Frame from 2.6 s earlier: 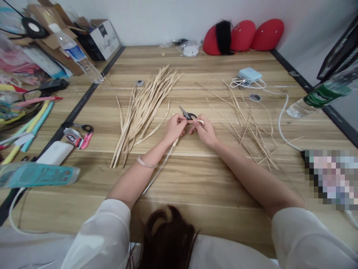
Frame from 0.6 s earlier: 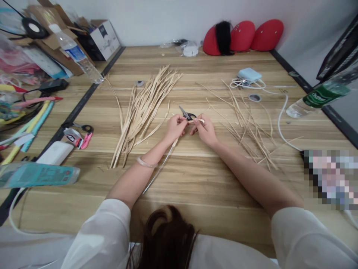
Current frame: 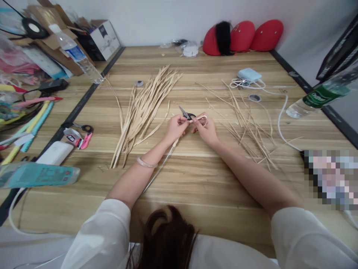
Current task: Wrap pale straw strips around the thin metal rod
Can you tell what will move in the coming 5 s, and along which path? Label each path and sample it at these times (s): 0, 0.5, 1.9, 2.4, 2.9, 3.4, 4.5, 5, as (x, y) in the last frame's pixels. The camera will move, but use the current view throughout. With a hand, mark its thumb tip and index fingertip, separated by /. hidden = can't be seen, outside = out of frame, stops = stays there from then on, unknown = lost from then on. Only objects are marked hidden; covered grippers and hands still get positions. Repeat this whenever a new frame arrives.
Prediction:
right hand: (194, 119)/(196, 121) (193, 119)/(196, 121) (190, 122)/(195, 121) (190, 121)/(195, 121) (192, 122)/(195, 121) (193, 122)/(195, 121) (193, 118)/(189, 127) (192, 119)/(188, 119)

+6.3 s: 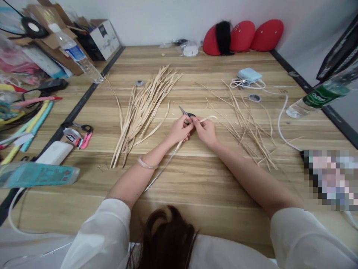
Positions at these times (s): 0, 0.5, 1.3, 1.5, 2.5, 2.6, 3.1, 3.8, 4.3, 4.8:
right hand: (194, 119)/(188, 122) (193, 119)/(189, 126) (194, 119)/(188, 122) (194, 119)/(188, 122) (194, 119)/(192, 118) (194, 119)/(193, 118) (196, 116)/(196, 116) (202, 113)/(206, 115) (203, 114)/(203, 112) (201, 115)/(198, 114)

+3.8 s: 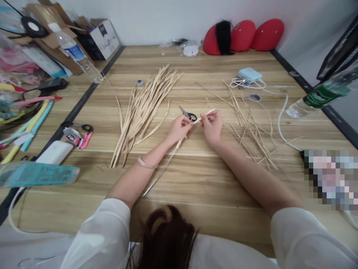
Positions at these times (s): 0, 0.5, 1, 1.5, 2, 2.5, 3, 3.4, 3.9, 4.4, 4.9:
pale straw strip: (202, 118) (199, 118) (197, 118) (199, 118) (199, 120) (199, 119) (196, 118) (195, 119) stops
right hand: (202, 112)/(206, 114) (204, 114)/(203, 112) (201, 115)/(198, 114) (199, 116)/(204, 115) (195, 120)/(197, 119) (196, 118)/(193, 116) (193, 121)/(193, 120) (192, 123)/(189, 123) (190, 124)/(189, 120) (192, 121)/(191, 123) (194, 117)/(193, 123)

